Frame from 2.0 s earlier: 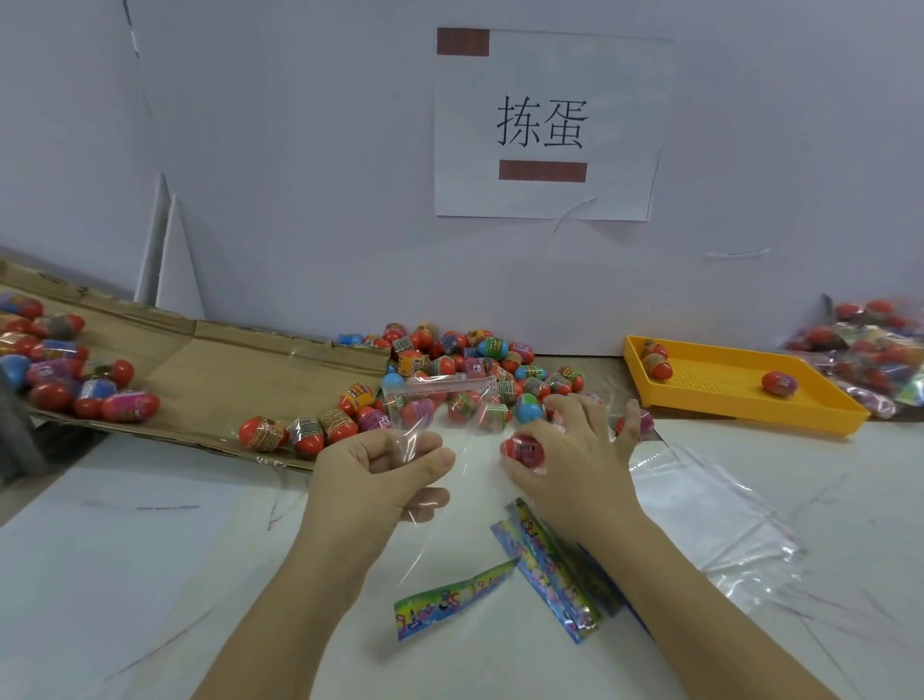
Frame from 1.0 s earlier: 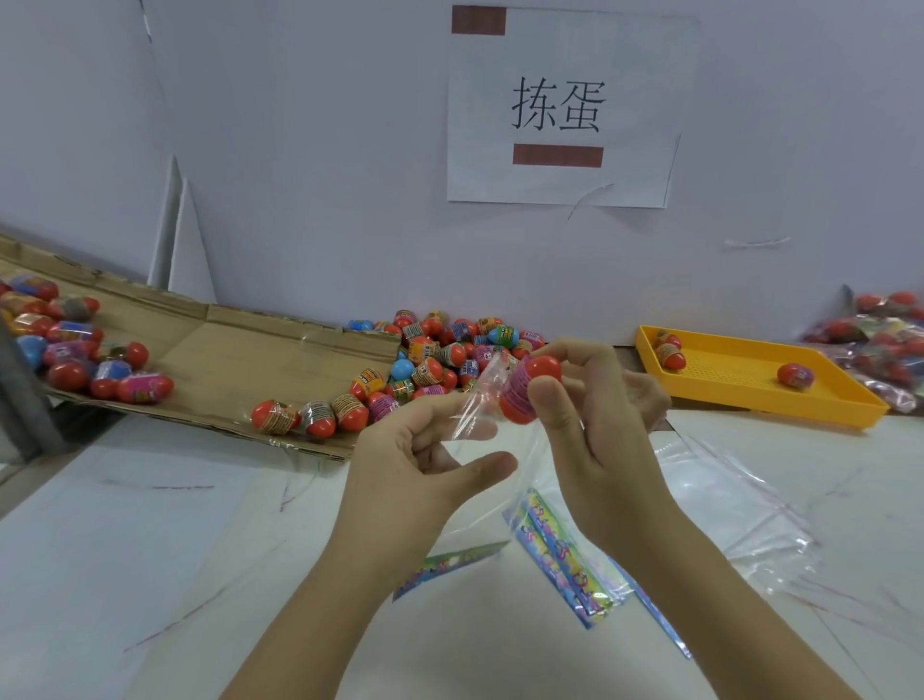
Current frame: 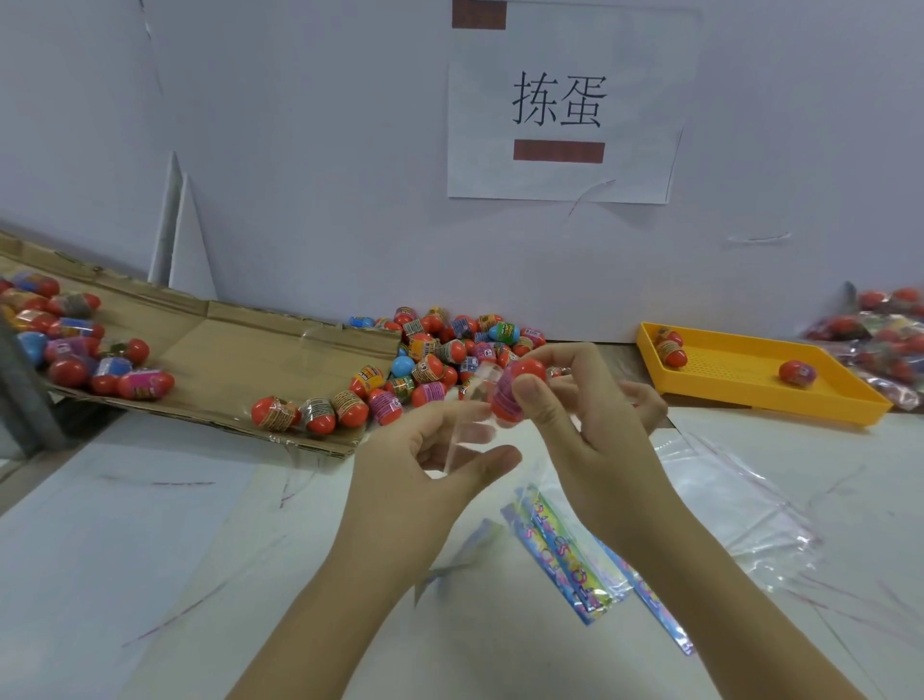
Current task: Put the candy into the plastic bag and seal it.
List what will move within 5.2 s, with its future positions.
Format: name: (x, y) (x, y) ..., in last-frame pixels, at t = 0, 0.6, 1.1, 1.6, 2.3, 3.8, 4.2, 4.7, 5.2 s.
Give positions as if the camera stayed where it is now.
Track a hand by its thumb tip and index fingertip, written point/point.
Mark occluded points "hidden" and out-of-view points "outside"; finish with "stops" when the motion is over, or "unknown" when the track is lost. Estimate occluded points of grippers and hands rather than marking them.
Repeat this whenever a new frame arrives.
clear plastic bag with colorful header: (469, 469) (467, 448) (470, 429) (477, 409) (413, 374) (499, 400) (485, 406) (477, 388) (427, 374)
red egg candy with pink wrapper: (517, 390) (507, 400) (449, 402) (451, 435) (384, 403) (476, 438) (476, 431) (452, 428) (389, 420)
red egg candy with green-gold wrapper: hidden hidden hidden hidden (519, 375) (506, 389) (520, 418) (493, 413) (443, 420)
left hand: (517, 457)/(501, 414) (514, 442)/(507, 392) (479, 409)/(470, 376) (490, 435)/(489, 405) (427, 391)/(422, 373) (492, 436)/(500, 381) (525, 447)/(509, 387) (505, 450)/(504, 390) (453, 415)/(452, 392)
right hand: (524, 365)/(517, 378) (520, 382)/(507, 383) (509, 388)/(514, 307) (473, 435)/(463, 394) (496, 378)/(498, 351) (527, 359)/(531, 281) (487, 384)/(471, 370) (482, 390)/(473, 382) (525, 333)/(522, 312)

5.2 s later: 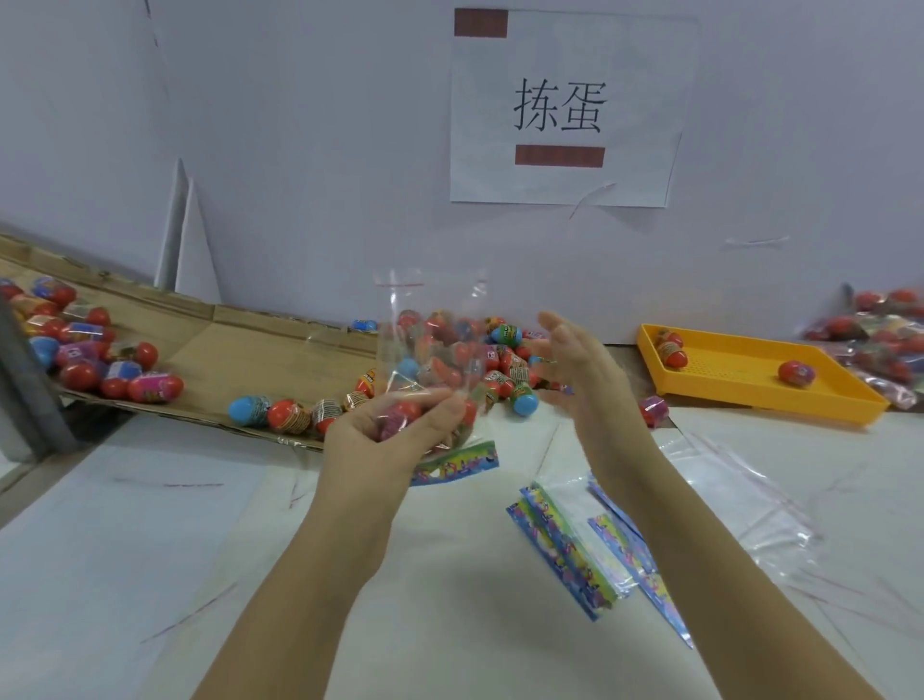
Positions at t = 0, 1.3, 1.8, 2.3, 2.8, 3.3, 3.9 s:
clear plastic bag with colorful header: (436, 375) (486, 399) (509, 416) (499, 427) (411, 387) (450, 396) (467, 404)
red egg candy with pink wrapper: (400, 420) (440, 441) (459, 455) (464, 483) (397, 438) hidden hidden
red egg candy with green-gold wrapper: (452, 420) hidden hidden (506, 480) (428, 426) (451, 447) (473, 453)
blue egg candy with green wrapper: (524, 400) (573, 302) (522, 379) (471, 409) (389, 370) (420, 389) (444, 400)
red egg candy with olive wrapper: hidden hidden hidden hidden (481, 396) (536, 260) (493, 378)
left hand: (462, 415)/(460, 393) (509, 456)/(480, 379) (533, 471)/(508, 376) (504, 422)/(513, 407) (412, 365)/(417, 366) (460, 389)/(449, 378) (481, 405)/(477, 379)
right hand: (530, 335)/(527, 314) (570, 310)/(579, 269) (532, 372)/(529, 354) (539, 349)/(478, 363) (474, 402)/(464, 378) (541, 266)/(530, 206) (492, 352)/(464, 333)

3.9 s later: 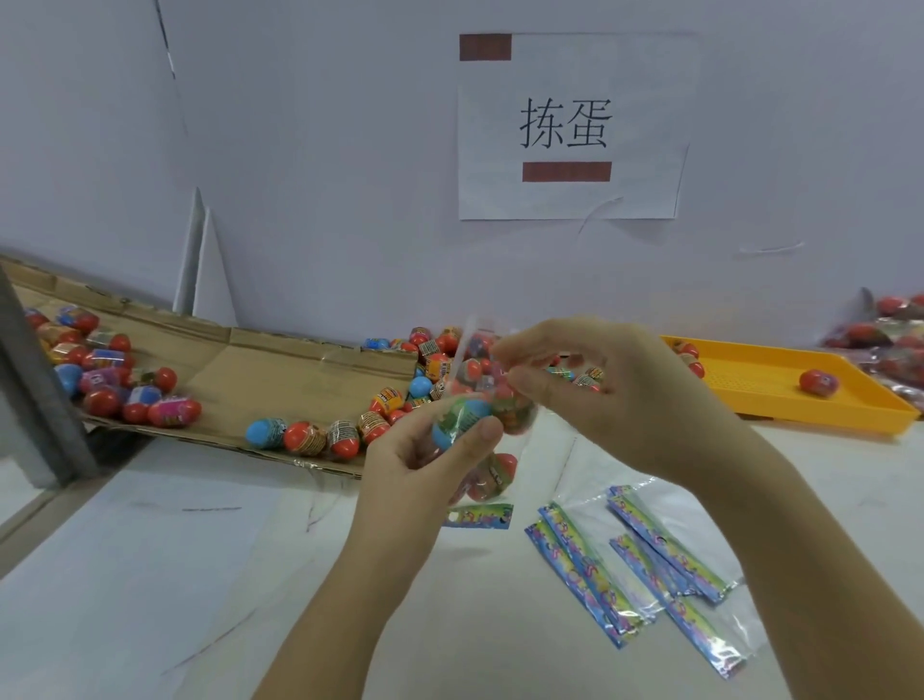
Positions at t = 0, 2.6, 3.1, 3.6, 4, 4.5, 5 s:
clear plastic bag with colorful header: (484, 426) hidden hidden hidden (494, 472) (487, 475) (515, 500)
red egg candy with pink wrapper: hidden hidden hidden hidden (470, 505) (462, 509) (489, 521)
red egg candy with green-gold wrapper: (491, 476) hidden hidden hidden (527, 505) (518, 518) (555, 522)
blue egg candy with green wrapper: (461, 423) hidden hidden hidden (469, 442) (469, 451) (487, 456)
red egg candy with olive wrapper: (510, 400) hidden hidden hidden (511, 454) (512, 463) (533, 462)

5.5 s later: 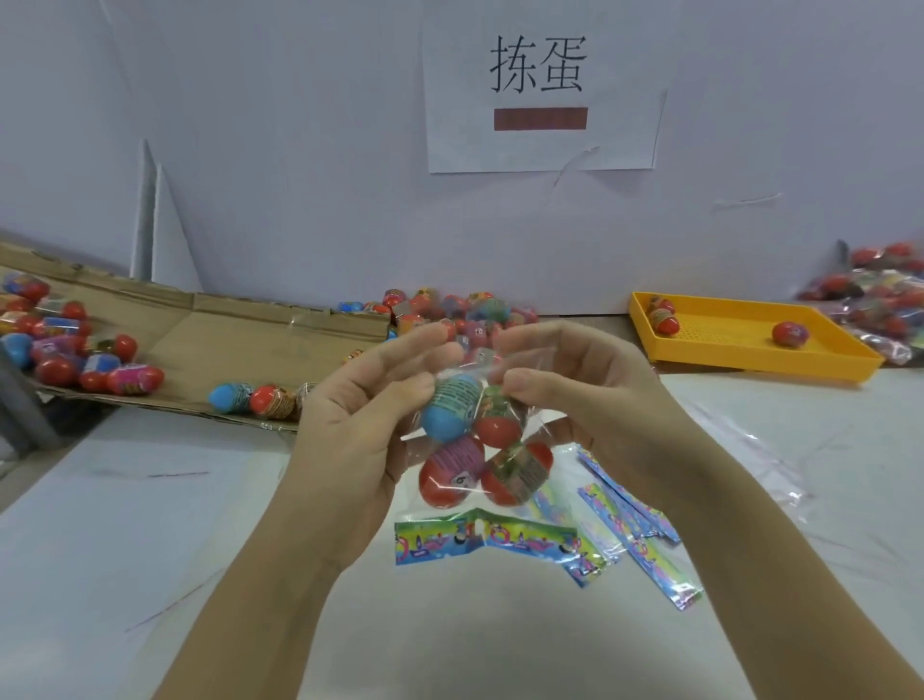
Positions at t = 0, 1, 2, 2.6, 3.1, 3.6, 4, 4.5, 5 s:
clear plastic bag with colorful header: (484, 455) (500, 445) (488, 432) (911, 290) (826, 294) stops
clear plastic bag with colorful header: hidden hidden hidden hidden (686, 447) (452, 452) (466, 435) (452, 408) (465, 476)
red egg candy with pink wrapper: (450, 471) (455, 460) (481, 424) hidden hidden hidden hidden hidden hidden
red egg candy with green-gold wrapper: (517, 472) (526, 460) (542, 426) hidden hidden hidden hidden hidden hidden
blue egg candy with green wrapper: (453, 406) (455, 389) (482, 362) hidden hidden hidden hidden hidden hidden
red egg candy with olive wrapper: (500, 414) (513, 401) (543, 354) hidden hidden hidden hidden hidden hidden
red egg candy with magenta wrapper: (637, 379) (637, 379) (637, 379) (637, 379) (637, 379) (637, 379) (631, 386) (505, 418) (585, 422)
left hand: (428, 381)/(453, 335) (452, 435)/(434, 370) unknown
right hand: (501, 388)/(493, 345) (543, 396)/(543, 392) (515, 398)/(509, 361) outside (658, 429)/(645, 404) (451, 424)/(402, 392) (613, 383)/(611, 372) (440, 446)/(440, 413) (533, 407)/(521, 423)

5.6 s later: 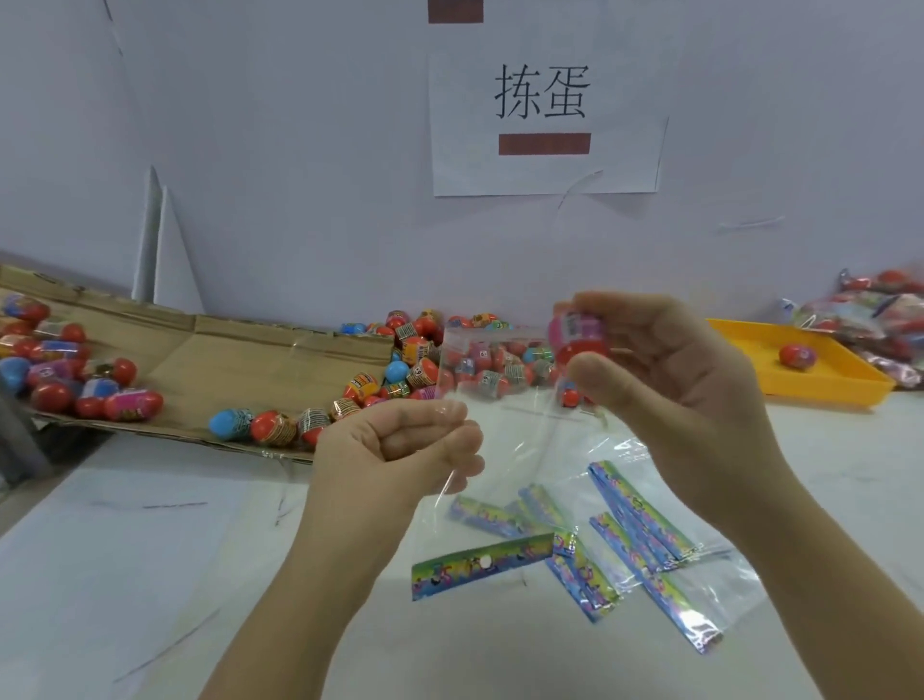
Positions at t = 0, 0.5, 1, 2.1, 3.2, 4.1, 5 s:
clear plastic bag with colorful header: (488, 455) (479, 501) (479, 501) (435, 431) (514, 447) (472, 454) (487, 469)
red egg candy with magenta wrapper: (579, 338) (501, 443) (494, 446) (429, 459) (488, 472) (453, 497) (464, 524)
red egg candy with pink wrapper: (598, 389) (598, 389) (598, 389) (595, 391) (508, 439) (488, 449) (508, 502)
red egg candy with blue wrapper: (569, 393) (569, 393) (569, 393) (569, 393) (569, 393) (569, 393) (513, 356)
left hand: (479, 442)/(473, 416) (479, 450)/(487, 444) (469, 442)/(481, 437) (450, 421)/(465, 418) (547, 510)/(534, 429) (479, 428)/(500, 433) (525, 456)/(505, 400)
right hand: (571, 361)/(581, 299) (525, 452)/(479, 414) (504, 454)/(476, 413) (596, 371)/(597, 342) (571, 373)/(539, 360) (587, 331)/(597, 312) (515, 379)/(514, 310)

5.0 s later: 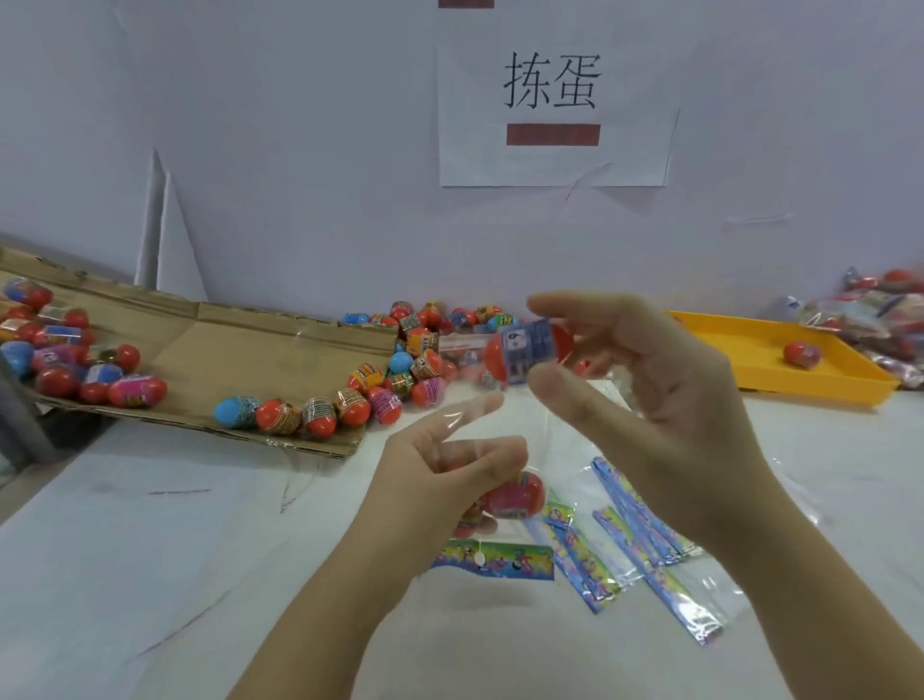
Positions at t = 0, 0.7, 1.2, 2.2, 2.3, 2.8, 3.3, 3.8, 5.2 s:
clear plastic bag with colorful header: (494, 462) (513, 471) (465, 434) (442, 425) (436, 429) (423, 430) (475, 434) (495, 447) (510, 438)
red egg candy with magenta wrapper: (469, 515) (458, 502) (449, 492) (428, 487) (424, 485) (417, 481) hidden hidden (473, 493)
red egg candy with pink wrapper: (514, 495) (527, 513) (500, 475) (473, 463) (466, 463) (453, 458) (490, 487) (508, 505) (530, 484)
red egg candy with blue wrapper: (527, 349) (513, 416) (458, 438) (417, 422) (410, 423) (398, 422) (462, 451) (478, 457) (486, 449)
red egg candy with purple-pink wrapper: (427, 391) (427, 391) hidden hidden hidden hidden (523, 368) (535, 366) (534, 435)
left hand: (532, 450)/(513, 393) (548, 469)/(551, 446) (496, 422)/(496, 395) (477, 415)/(463, 378) (472, 413)/(461, 385) (449, 406)/(438, 390) (526, 447)/(488, 405) (545, 480)/(505, 403) (480, 399)/(486, 369)
right hand: (527, 372)/(528, 303) (513, 409)/(509, 390) (601, 311)/(577, 290) (469, 433)/(438, 364) (473, 441)/(444, 373) (456, 432)/(429, 376) (512, 389)/(529, 314) (519, 375)/(537, 322) (512, 396)/(508, 414)

